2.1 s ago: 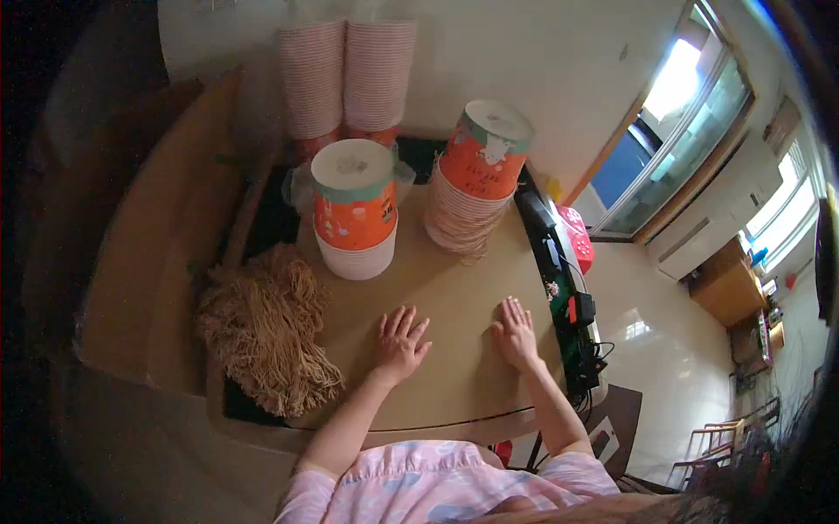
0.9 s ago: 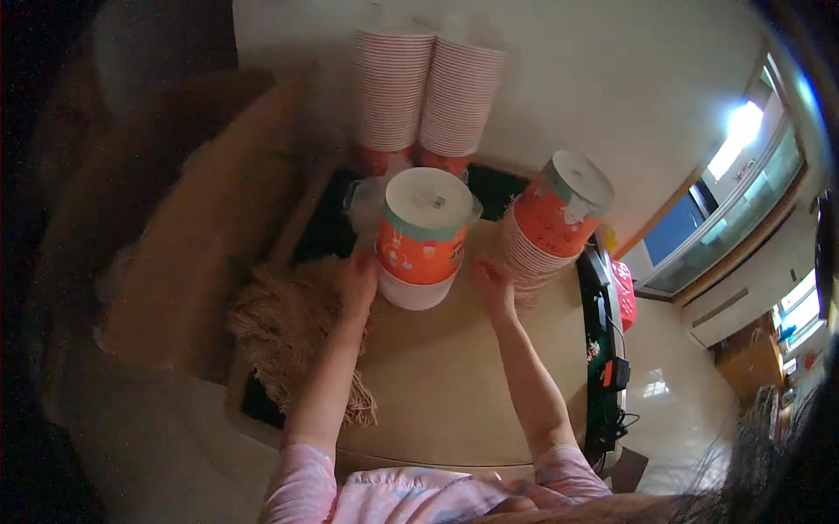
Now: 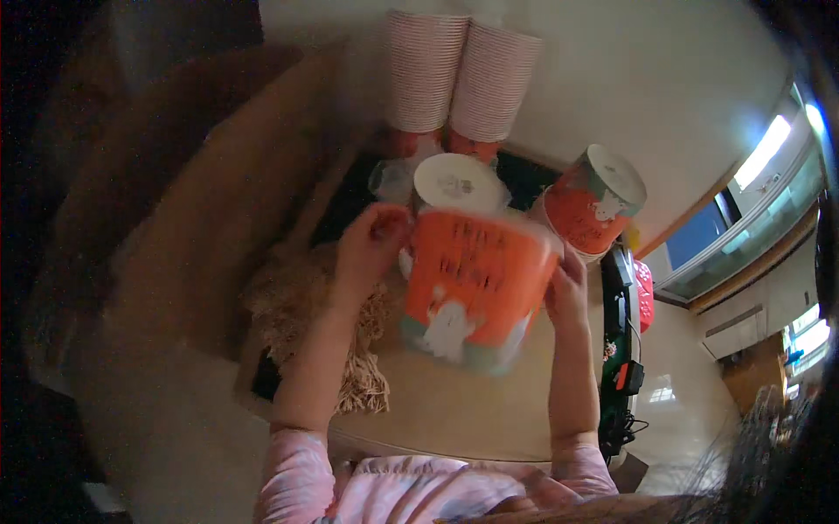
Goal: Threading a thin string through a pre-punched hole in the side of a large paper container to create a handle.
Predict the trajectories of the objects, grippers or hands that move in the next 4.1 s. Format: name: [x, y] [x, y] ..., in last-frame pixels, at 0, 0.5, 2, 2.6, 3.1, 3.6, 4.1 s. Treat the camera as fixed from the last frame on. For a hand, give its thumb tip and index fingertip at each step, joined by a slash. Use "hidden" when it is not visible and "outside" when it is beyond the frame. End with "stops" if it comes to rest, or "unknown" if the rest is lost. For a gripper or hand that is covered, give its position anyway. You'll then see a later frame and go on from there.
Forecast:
orange paper bucket: [475, 288] [477, 345] [475, 347] [475, 347] [475, 347] [475, 347] [491, 345]
thin twine string: hidden hidden [478, 421] [449, 426] [447, 426] [450, 432] [454, 425]
left hand: [400, 225]/[400, 216] [331, 326]/[325, 326] [410, 431]/[408, 431] [463, 420]/[465, 412] [455, 412]/[454, 410] [472, 408]/[469, 400] [500, 367]/[498, 357]
right hand: [545, 261]/[544, 250] [537, 372]/[526, 368] [563, 393]/[545, 403] [460, 432]/[459, 427] [464, 415]/[462, 413] [486, 409]/[484, 410] [505, 391]/[509, 387]

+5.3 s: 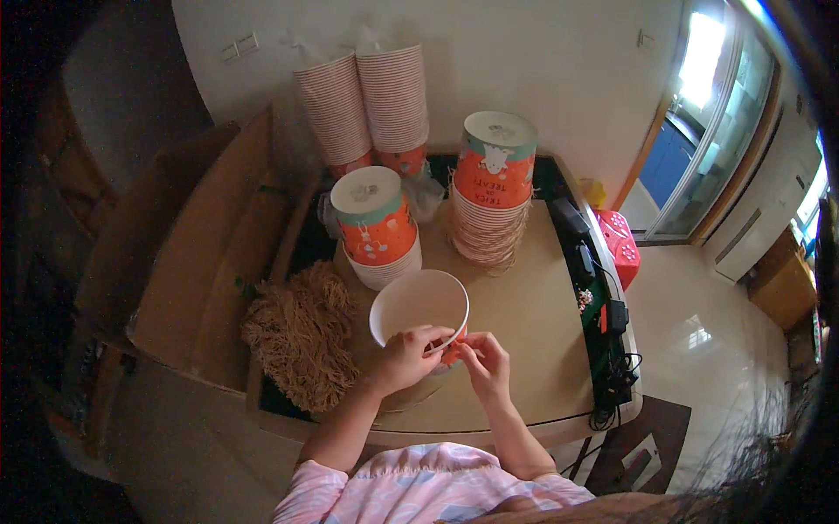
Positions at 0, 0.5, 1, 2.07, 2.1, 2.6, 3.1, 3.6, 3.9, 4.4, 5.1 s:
thin twine string: [425, 394] [434, 388] [436, 387] [415, 405] [415, 405] [422, 403] [420, 404] [425, 400] [430, 397] [441, 394] [453, 339]

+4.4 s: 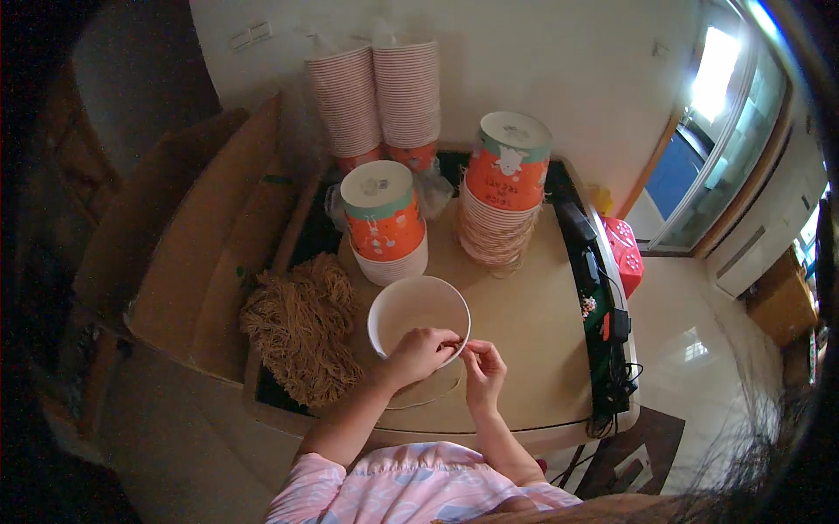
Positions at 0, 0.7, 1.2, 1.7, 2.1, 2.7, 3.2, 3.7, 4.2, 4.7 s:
thin twine string: [440, 394] [456, 340] [458, 341] [455, 334] [461, 333] [464, 331] [466, 334] [466, 336] [469, 336] [461, 352]
left hand: [456, 348]/[458, 342] [449, 341]/[446, 338] [458, 349]/[448, 307] [450, 328]/[452, 308] [462, 338]/[468, 323] [466, 333]/[464, 331] [464, 337]/[461, 334] [470, 346]/[454, 340] [475, 356]/[466, 349] [445, 334]/[450, 330]
right hand: [465, 350]/[467, 346] [467, 344]/[470, 333] [465, 345]/[459, 324] [464, 340]/[459, 320] [466, 331]/[465, 326] [471, 330]/[469, 320] [472, 326]/[477, 325] [473, 331]/[473, 328] [475, 332]/[474, 328] [473, 342]/[474, 338]

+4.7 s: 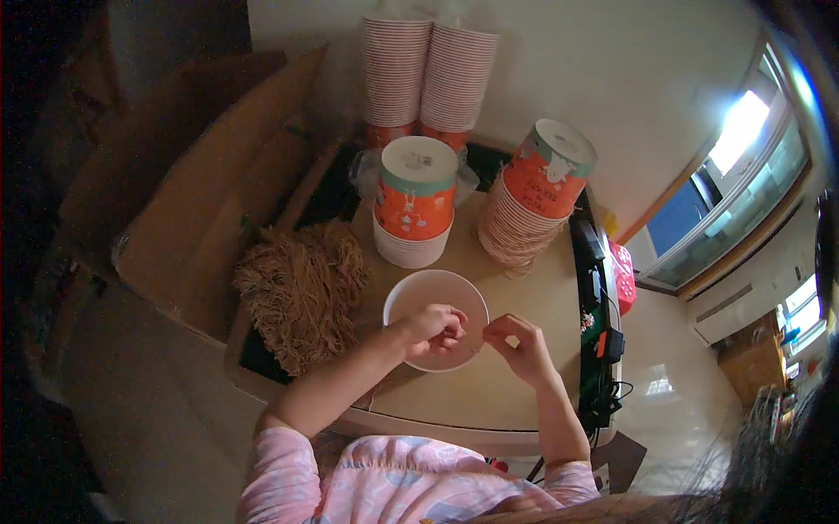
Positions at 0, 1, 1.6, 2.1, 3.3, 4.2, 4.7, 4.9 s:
left hand: [460, 324]/[464, 321] [476, 345]/[473, 347] [469, 356]/[469, 351] [467, 354]/[466, 349] [463, 351]/[460, 347] stops
right hand: [489, 337]/[490, 333] [481, 349]/[482, 349] [476, 357]/[473, 352] [474, 355]/[472, 351] stops

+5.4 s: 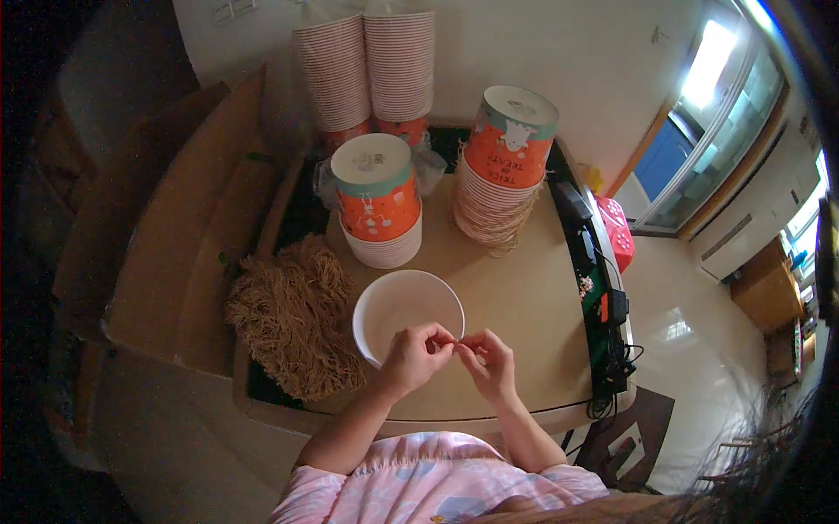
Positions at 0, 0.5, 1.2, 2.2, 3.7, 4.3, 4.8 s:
orange paper bucket: [408, 321] [407, 326] [407, 325] [408, 328] [404, 326] [437, 296] [432, 299]
thin twine string: [456, 343] [458, 342] [444, 344] [447, 345] [459, 340] [441, 276] [457, 283]
left hand: [453, 345]/[449, 343] [451, 343]/[447, 340] [438, 341]/[436, 338] [439, 345]/[439, 334] [438, 332]/[441, 349] [405, 310]/[423, 299] [430, 340]/[438, 312]
right hand: [459, 347]/[462, 344] [462, 343]/[462, 344] [449, 348]/[452, 340] [452, 349]/[455, 346] [468, 345]/[471, 342] [499, 269]/[497, 258] [517, 330]/[512, 320]

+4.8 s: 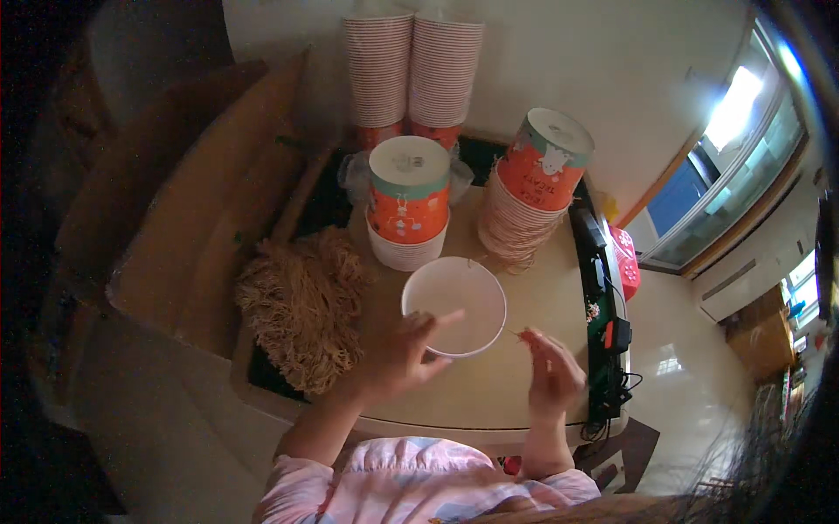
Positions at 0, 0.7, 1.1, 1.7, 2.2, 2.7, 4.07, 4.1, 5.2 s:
thin twine string: [480, 295] [444, 375] [476, 337] [457, 334] [450, 337] [457, 335] [458, 324] [458, 325] [471, 337]
left hand: [447, 347]/[457, 321] [458, 318]/[457, 308] [463, 344]/[475, 328] [448, 345]/[452, 337] [457, 345]/[461, 333] [458, 340]/[464, 330] [468, 350]/[473, 335] [469, 352]/[474, 336] [476, 344]/[478, 338]
right hand: [533, 347]/[529, 336] [436, 465]/[431, 467] [481, 344]/[481, 344] [480, 335]/[480, 334] [469, 347]/[474, 342] [473, 350]/[479, 344] [475, 351]/[480, 346] [475, 352]/[479, 346] [484, 352]/[487, 344]

